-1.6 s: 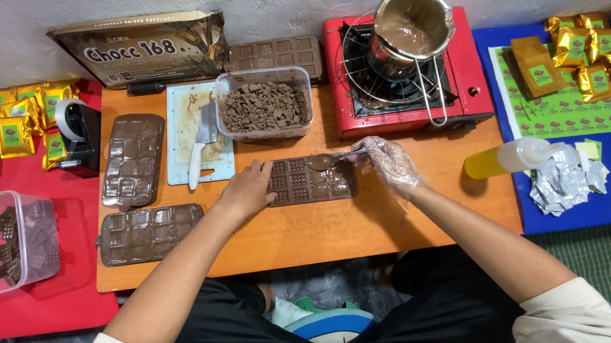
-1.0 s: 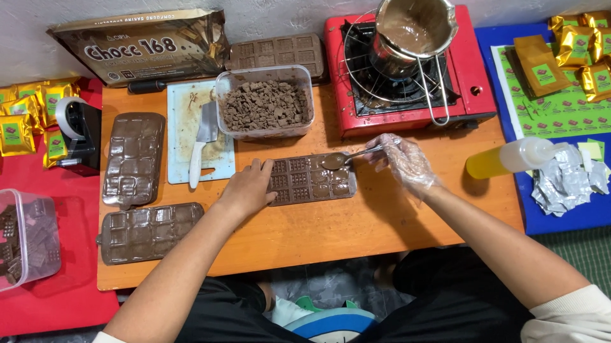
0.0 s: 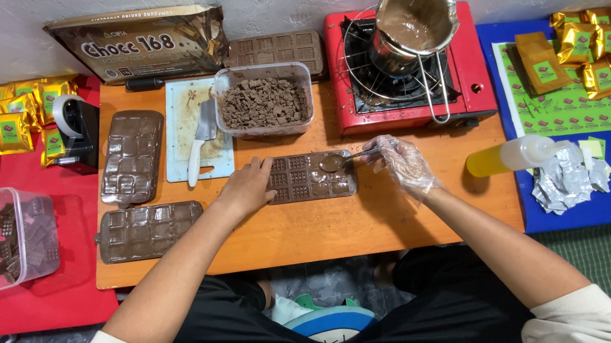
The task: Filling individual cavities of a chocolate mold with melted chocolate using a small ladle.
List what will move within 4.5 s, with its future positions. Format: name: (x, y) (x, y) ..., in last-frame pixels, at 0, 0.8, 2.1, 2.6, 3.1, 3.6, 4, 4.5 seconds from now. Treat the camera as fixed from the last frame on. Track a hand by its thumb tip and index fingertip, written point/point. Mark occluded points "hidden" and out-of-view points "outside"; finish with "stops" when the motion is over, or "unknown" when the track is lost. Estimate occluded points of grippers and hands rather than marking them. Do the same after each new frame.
metal spoon: (350, 157) (340, 159) (358, 149) (364, 151) (369, 147) (361, 163) (356, 164) (352, 160)
right hand: (376, 137)/(362, 147) (368, 142)/(353, 152) (385, 130)/(369, 140) (395, 128)/(378, 139) (400, 123)/(382, 137) (385, 132)/(372, 148) (378, 135)/(365, 148) (379, 138)/(363, 149)

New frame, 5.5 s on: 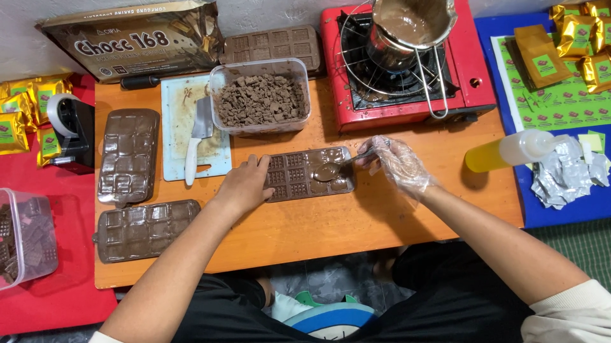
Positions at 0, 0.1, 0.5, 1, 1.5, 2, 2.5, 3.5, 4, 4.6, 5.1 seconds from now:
metal spoon: (347, 163) (345, 168) (343, 171) (350, 168) (348, 165) (342, 166) (362, 164) (361, 159) (364, 159) (360, 155) (363, 170)
right hand: (372, 138)/(358, 152) (370, 141)/(357, 156) (365, 146)/(353, 163) (373, 139)/(360, 157) (373, 139)/(360, 155) (366, 142)/(353, 155) (389, 134)/(375, 153) (392, 131)/(377, 147) (396, 129)/(379, 146) (395, 131)/(379, 144) (391, 139)/(379, 159)

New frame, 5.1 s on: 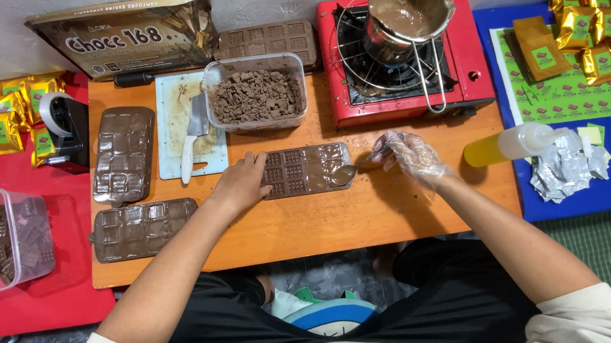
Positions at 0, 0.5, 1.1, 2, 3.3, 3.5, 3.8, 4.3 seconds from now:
right hand: (389, 135)/(377, 155) (386, 134)/(373, 154) (376, 136)/(365, 157) (390, 127)/(376, 146) (369, 185)/(367, 172) (370, 187)/(364, 173) (366, 189)/(360, 177) (372, 142)/(363, 154)

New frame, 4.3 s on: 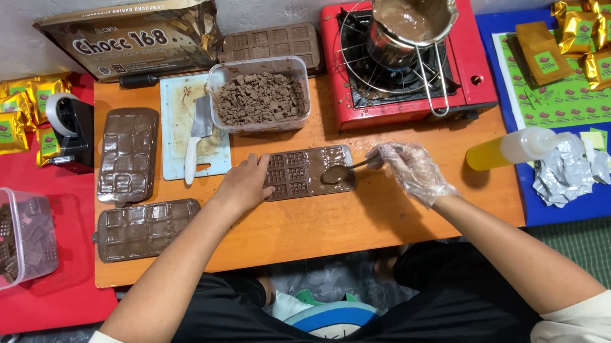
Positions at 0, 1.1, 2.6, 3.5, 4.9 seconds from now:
metal spoon: (354, 167) (341, 161) (344, 151) (337, 150) (334, 150)
right hand: (374, 145)/(365, 157) (367, 139)/(356, 149) (363, 145)/(354, 146) (355, 148)/(346, 145) (347, 151)/(344, 147)

